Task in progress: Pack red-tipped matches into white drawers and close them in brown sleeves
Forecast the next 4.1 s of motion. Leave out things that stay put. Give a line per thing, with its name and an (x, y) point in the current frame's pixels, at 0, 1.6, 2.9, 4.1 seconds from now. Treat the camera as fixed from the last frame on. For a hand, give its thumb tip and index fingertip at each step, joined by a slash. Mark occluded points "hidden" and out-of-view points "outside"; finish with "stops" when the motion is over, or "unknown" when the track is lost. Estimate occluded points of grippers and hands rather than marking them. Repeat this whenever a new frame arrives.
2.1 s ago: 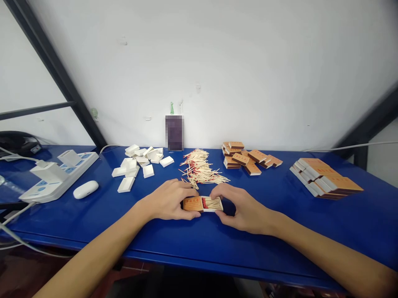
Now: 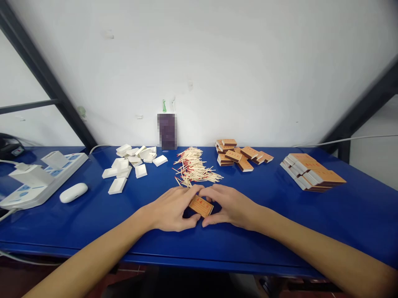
brown matchbox sleeve: (201, 206) hidden (304, 155) (304, 155)
white matchbox drawer: (118, 185) (118, 185) (201, 205) (205, 214)
left hand: (198, 217)/(202, 199) (167, 166)/(169, 168) (211, 212)/(215, 215) (193, 191)/(200, 191)

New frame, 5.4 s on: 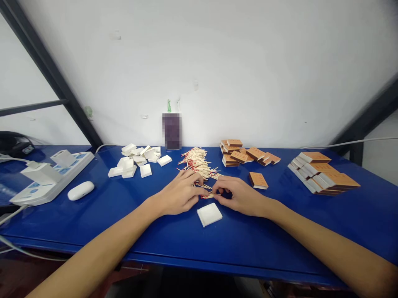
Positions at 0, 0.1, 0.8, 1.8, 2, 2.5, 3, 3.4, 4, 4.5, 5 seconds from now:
left hand: (198, 194)/(209, 197) (198, 193)/(208, 195) (201, 199)/(207, 198) (202, 199)/(206, 196) (200, 196)/(204, 194) (200, 195)/(203, 194) (202, 200)/(205, 194) (204, 198)/(205, 194) (205, 234)/(202, 213) (198, 190)/(198, 192) (198, 195)/(199, 193)

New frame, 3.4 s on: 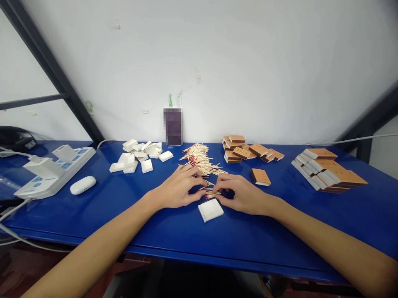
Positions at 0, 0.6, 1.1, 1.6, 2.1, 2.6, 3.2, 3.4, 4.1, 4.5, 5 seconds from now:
left hand: (205, 193)/(206, 189) (206, 229)/(203, 208) (199, 186)/(199, 188) (199, 191)/(200, 189) (198, 191)/(202, 190) (199, 190)/(205, 191) (197, 186)/(206, 182) (197, 186)/(206, 182) (196, 185)/(206, 180) (201, 188)/(202, 188) (202, 188)/(202, 189)
right hand: (217, 196)/(212, 198) (216, 195)/(214, 198) (215, 197)/(213, 199) (216, 188)/(213, 193) (217, 186)/(213, 189) (216, 183)/(216, 187) (222, 186)/(221, 189) (219, 184)/(220, 187) (221, 185)/(221, 187) (217, 185)/(217, 189) (223, 187)/(216, 188)

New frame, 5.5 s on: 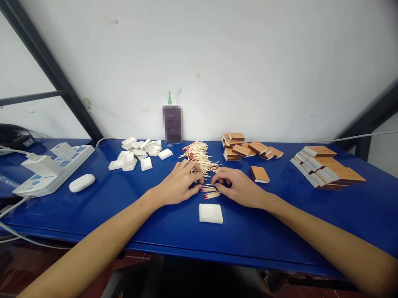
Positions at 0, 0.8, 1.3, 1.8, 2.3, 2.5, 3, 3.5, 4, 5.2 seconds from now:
white matchbox drawer: (211, 214) (211, 214) (211, 214) (211, 214) (211, 214) (211, 214) (211, 214) (211, 214) (211, 214) (210, 196)
bunch of red-tipped matches: (211, 193) (211, 192) (210, 189) (211, 189) (211, 191) (211, 191) (210, 211) (210, 213) (210, 213) (210, 196)
left hand: (201, 186)/(202, 185) (207, 191)/(205, 187) (207, 194)/(208, 190) (206, 192)/(207, 191) (208, 200)/(210, 189) (207, 198)/(210, 187) (203, 187)/(204, 189) (209, 197)/(209, 193) (204, 191)/(204, 192) (204, 190)/(205, 191)
right hand: (217, 184)/(213, 187) (214, 193)/(213, 190) (212, 191)/(211, 187) (212, 190)/(215, 192) (216, 192)/(217, 194) (216, 192)/(218, 194) (218, 213)/(219, 215) (217, 206)/(216, 208) (221, 205)/(225, 208) (216, 205)/(224, 197)

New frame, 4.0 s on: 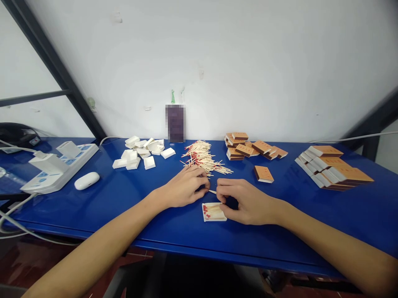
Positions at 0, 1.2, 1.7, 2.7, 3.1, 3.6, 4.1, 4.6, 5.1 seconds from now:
white matchbox drawer: (214, 212) (214, 195) (210, 199) (212, 200) (211, 198) (213, 200) (213, 200) (213, 207) (213, 207)
bunch of red-tipped matches: (213, 212) (214, 195) (210, 199) (211, 201) (211, 200) (213, 200) (212, 201) (213, 210) (213, 210)
left hand: (207, 190)/(207, 191) (208, 189)/(208, 189) (201, 169)/(197, 177) (190, 171)/(190, 174) (190, 171)/(189, 175) (191, 171)/(190, 174) (189, 171)/(192, 172) (191, 173)/(195, 177) (183, 172)/(188, 174)
right hand: (224, 204)/(228, 207) (219, 204)/(227, 196) (217, 208)/(215, 191) (221, 205)/(211, 200) (222, 203)/(216, 203) (221, 211)/(212, 200) (222, 204)/(209, 198) (217, 196)/(211, 191) (218, 183)/(206, 175)

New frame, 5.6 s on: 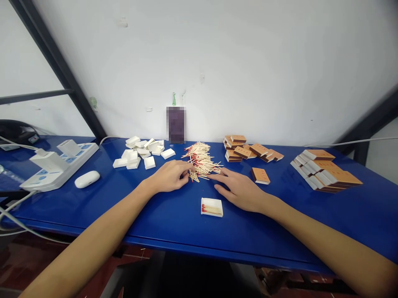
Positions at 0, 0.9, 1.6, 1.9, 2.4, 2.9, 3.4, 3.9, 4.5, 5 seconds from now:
red-tipped match: hidden hidden hidden hidden hidden (214, 180) (214, 181) (216, 182) (210, 187) (208, 189)
left hand: (186, 175)/(195, 174) (182, 175)/(184, 175) (181, 176)/(181, 176) (180, 176)/(180, 176) (189, 179)/(187, 180) (185, 179)/(184, 179) (189, 181)/(192, 182) (189, 180)/(196, 181) (183, 179)/(183, 180) (182, 183)/(178, 182)
right hand: (217, 184)/(207, 177) (218, 185)/(207, 180) (218, 185)/(208, 178) (218, 184)/(208, 178) (217, 184)/(209, 184) (222, 185)/(218, 187) (224, 183)/(216, 183) (225, 184)/(218, 184) (219, 187)/(209, 187) (217, 188)/(208, 190)

